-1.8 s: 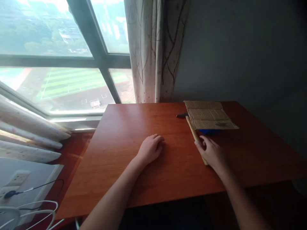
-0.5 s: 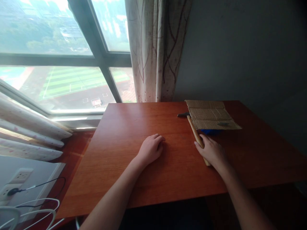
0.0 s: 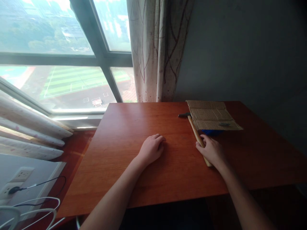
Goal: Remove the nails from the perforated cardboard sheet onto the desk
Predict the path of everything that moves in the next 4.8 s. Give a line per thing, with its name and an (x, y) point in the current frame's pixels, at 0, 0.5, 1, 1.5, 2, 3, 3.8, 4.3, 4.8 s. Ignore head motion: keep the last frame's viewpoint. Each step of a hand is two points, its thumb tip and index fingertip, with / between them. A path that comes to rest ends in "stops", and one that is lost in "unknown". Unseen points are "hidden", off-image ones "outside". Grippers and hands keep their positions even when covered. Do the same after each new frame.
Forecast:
wooden-handled hammer: (198, 136) (184, 141) (136, 150) (120, 153) (126, 158) stops
perforated cardboard sheet: (212, 116) (212, 116) (212, 116) (212, 116) (212, 116) (189, 110) (134, 111) stops
blue bowl: (211, 132) (211, 132) (211, 132) (211, 132) (211, 132) (192, 128) (141, 126) stops
left hand: (161, 144)/(165, 143) (163, 140)/(165, 137) (133, 137)/(131, 137) (127, 144)/(126, 140) (165, 133)/(163, 128) (179, 119)/(179, 116) (118, 118)/(123, 114) (106, 110)/(104, 106) (139, 119)/(138, 119)
right hand: (197, 142)/(198, 138) (186, 150)/(185, 142) (140, 161)/(139, 154) (124, 167)/(123, 158) (168, 153)/(167, 154) (212, 118)/(211, 113) (152, 117)/(152, 112) (157, 111)/(155, 109) (140, 122)/(140, 115)

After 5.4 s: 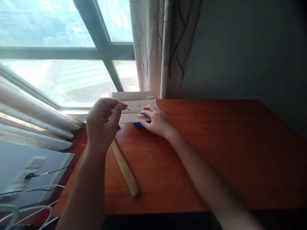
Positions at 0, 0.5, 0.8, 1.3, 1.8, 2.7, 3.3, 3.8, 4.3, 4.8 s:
steel nail: (127, 108) (133, 136) stops
steel nail: hidden hidden hidden (139, 117) (136, 124) (136, 140) stops
steel nail: hidden hidden hidden hidden hidden hidden (140, 114) (137, 135) (132, 137) (130, 137)
left hand: (123, 107)/(123, 106) (133, 136)/(134, 137) (133, 132)/(133, 132) (139, 116)/(138, 116) (134, 125)/(134, 123) (134, 124)/(134, 122) (134, 110)/(135, 109) (136, 137)/(135, 136) (133, 137)/(132, 137) (130, 135)/(129, 135)

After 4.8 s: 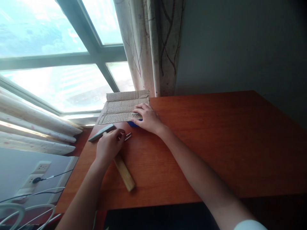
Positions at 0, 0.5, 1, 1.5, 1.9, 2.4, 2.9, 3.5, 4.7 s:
steel nail: (125, 136) (125, 137) (125, 140) (128, 147) (132, 147) (130, 138) (128, 139) stops
steel nail: hidden hidden hidden hidden hidden hidden (133, 116) (126, 125) (128, 141)
left hand: (125, 134)/(125, 135) (122, 135)/(123, 135) (124, 136)/(124, 136) (125, 146)/(123, 149) (130, 148)/(127, 150) (127, 137)/(128, 138) (132, 117)/(132, 115) (126, 126)/(125, 126) (129, 121)/(129, 119)

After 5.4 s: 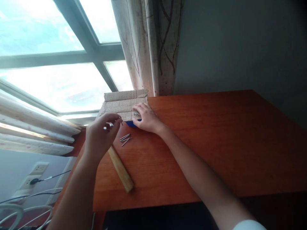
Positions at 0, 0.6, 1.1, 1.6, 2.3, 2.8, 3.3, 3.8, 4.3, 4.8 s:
steel nail: (121, 123) (129, 138) (127, 142) stops
steel nail: hidden hidden hidden hidden (121, 111) (126, 139) stops
steel nail: hidden hidden hidden hidden hidden hidden hidden (136, 114) (122, 121) (128, 137)
left hand: (121, 121)/(120, 119) (126, 138)/(126, 138) (124, 136)/(124, 136) (129, 119)/(129, 117) (118, 110)/(118, 110) (125, 140)/(125, 139) (123, 129)/(124, 129) (135, 114)/(135, 114) (122, 117)/(121, 117) (126, 138)/(125, 139)
right hand: (134, 118)/(132, 109) (134, 118)/(131, 110) (134, 118)/(131, 110) (134, 118)/(131, 110) (134, 118)/(132, 108) (134, 119)/(132, 109) (134, 118)/(132, 108) (134, 118)/(132, 103) stops

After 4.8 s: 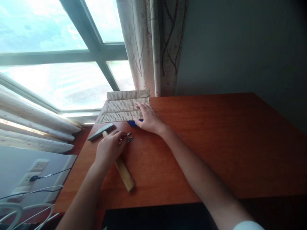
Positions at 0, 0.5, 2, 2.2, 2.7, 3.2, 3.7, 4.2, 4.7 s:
steel nail: hidden (138, 115) (129, 135) (128, 136) (128, 139) hidden hidden hidden hidden
left hand: (127, 137)/(126, 138) (135, 115)/(136, 113) (127, 136)/(128, 135) (127, 135)/(127, 135) (125, 133)/(126, 132) (126, 135)/(127, 134) (132, 133)/(135, 129) (148, 128)/(148, 121) (148, 129)/(148, 122)
right hand: (135, 118)/(134, 103) (138, 118)/(134, 103) (138, 118)/(134, 103) (137, 118)/(134, 103) (137, 118)/(133, 106) (140, 114)/(134, 108) (147, 108)/(150, 96) (150, 107)/(154, 97) (152, 107)/(153, 98)

